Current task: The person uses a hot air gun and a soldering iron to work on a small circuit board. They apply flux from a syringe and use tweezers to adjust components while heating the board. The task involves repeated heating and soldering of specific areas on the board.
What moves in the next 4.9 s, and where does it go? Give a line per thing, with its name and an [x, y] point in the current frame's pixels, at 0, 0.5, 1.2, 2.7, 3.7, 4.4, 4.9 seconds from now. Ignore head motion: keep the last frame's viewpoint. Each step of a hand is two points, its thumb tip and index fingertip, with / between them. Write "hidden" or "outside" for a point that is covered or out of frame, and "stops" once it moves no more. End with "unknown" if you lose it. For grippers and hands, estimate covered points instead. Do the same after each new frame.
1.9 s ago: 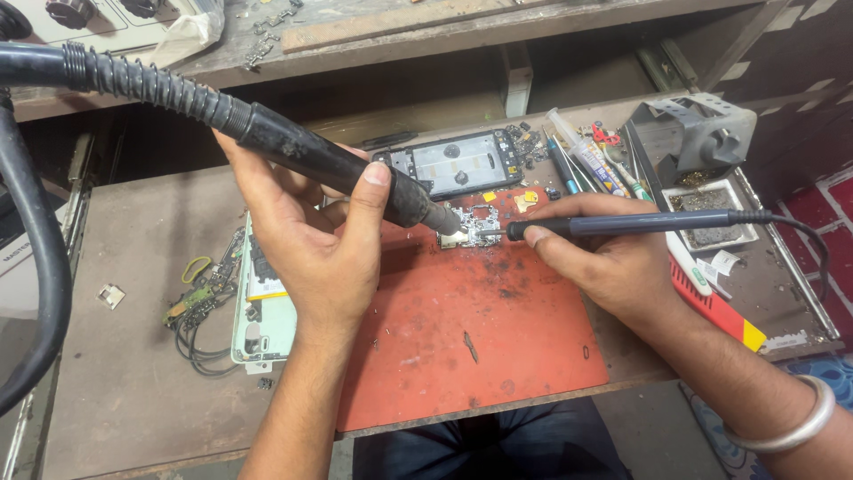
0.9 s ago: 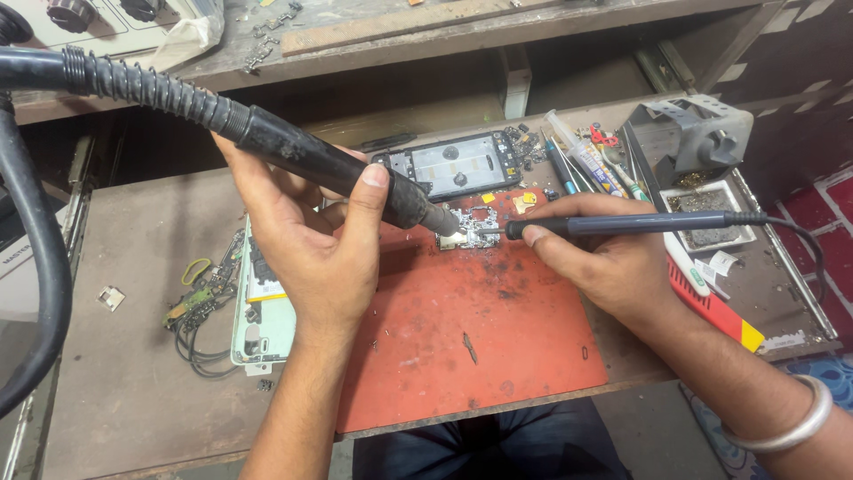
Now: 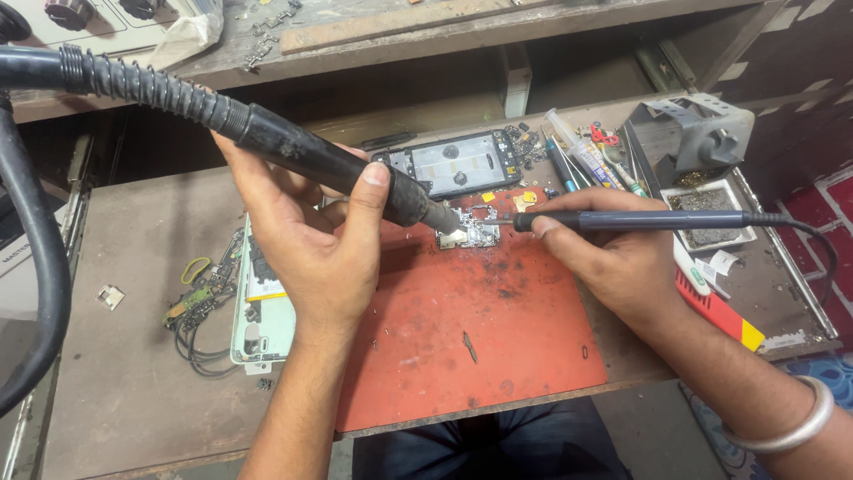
black hot air gun: [336, 168] [361, 168] stops
blue soldering iron: [626, 220] [644, 217] stops
left hand: [374, 167]/[215, 105] [408, 178]/[240, 100] [407, 176]/[260, 113] [404, 178]/[259, 111] stops
right hand: [543, 227]/[541, 216] [557, 226]/[558, 224] stops

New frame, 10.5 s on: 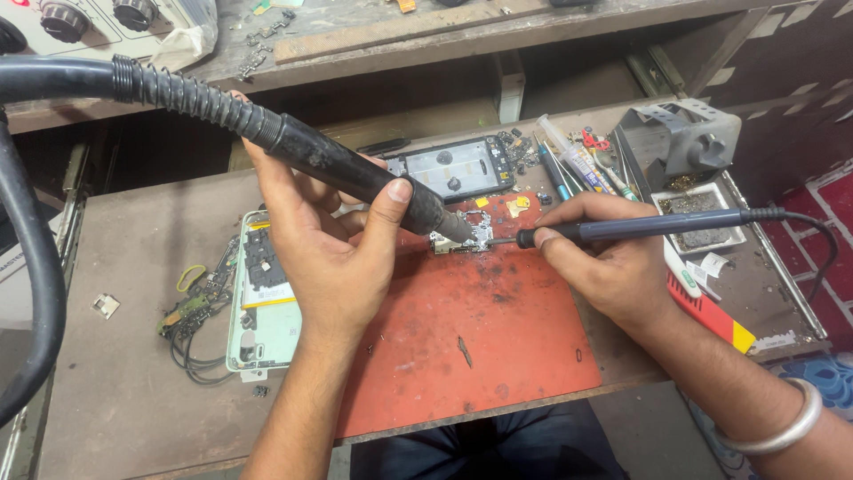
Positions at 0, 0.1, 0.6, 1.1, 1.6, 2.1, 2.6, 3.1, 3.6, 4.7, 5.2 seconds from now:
black hot air gun: [357, 177] [357, 178] [357, 178] [356, 178] [355, 179] [355, 179] [358, 178] [359, 179] [357, 176] [348, 174] [338, 173]
left hand: [395, 183]/[251, 120] [395, 184]/[247, 119] [396, 187]/[242, 120] [397, 184]/[246, 119] [396, 186]/[245, 119] [396, 188]/[247, 122] [397, 184]/[249, 119] [394, 191]/[257, 124] [396, 186]/[247, 119] [391, 178]/[236, 115] [384, 178]/[219, 126]
right hand: [545, 235]/[541, 232] [547, 234]/[543, 232] [543, 235]/[541, 233] [543, 234]/[541, 232] [543, 233]/[542, 232] [542, 233]/[541, 233] [542, 235]/[541, 234] [542, 235]/[540, 235] [542, 233]/[540, 233] [554, 222]/[551, 222] [549, 223]/[549, 214]

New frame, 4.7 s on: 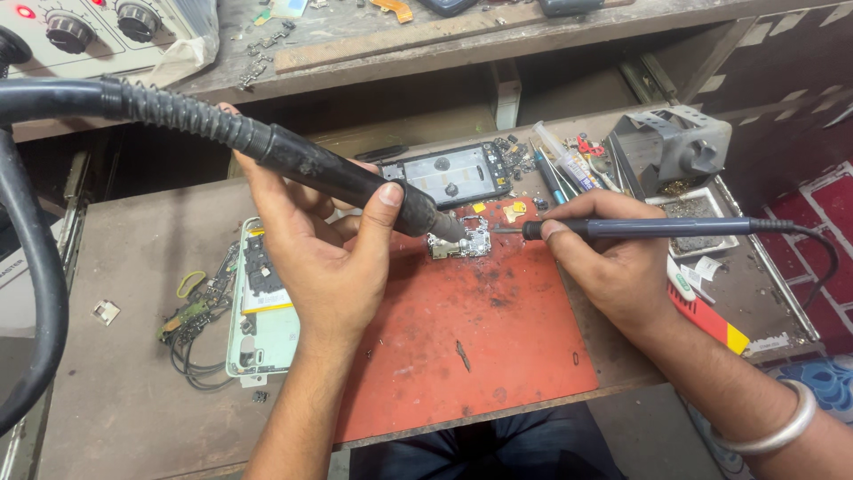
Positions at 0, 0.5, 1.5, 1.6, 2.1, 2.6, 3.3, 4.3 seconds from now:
black hot air gun: [346, 180] [337, 179] [334, 178] [333, 178] [333, 178] [333, 179] [332, 178] [325, 177]
blue soldering iron: [636, 228] [631, 230] [629, 231] [628, 231] [622, 230] [600, 236] stops
left hand: [390, 184]/[237, 123] [383, 183]/[220, 134] [382, 185]/[211, 123] [379, 187]/[212, 126] [376, 181]/[209, 130] [378, 182]/[210, 131] [377, 184]/[215, 136] [368, 187]/[207, 140]
right hand: [552, 226]/[548, 226] [547, 227]/[546, 218] [545, 225]/[545, 217] [544, 224]/[543, 217] [539, 224]/[538, 218] [523, 238]/[523, 226] [521, 239]/[521, 226] [525, 240]/[520, 217]

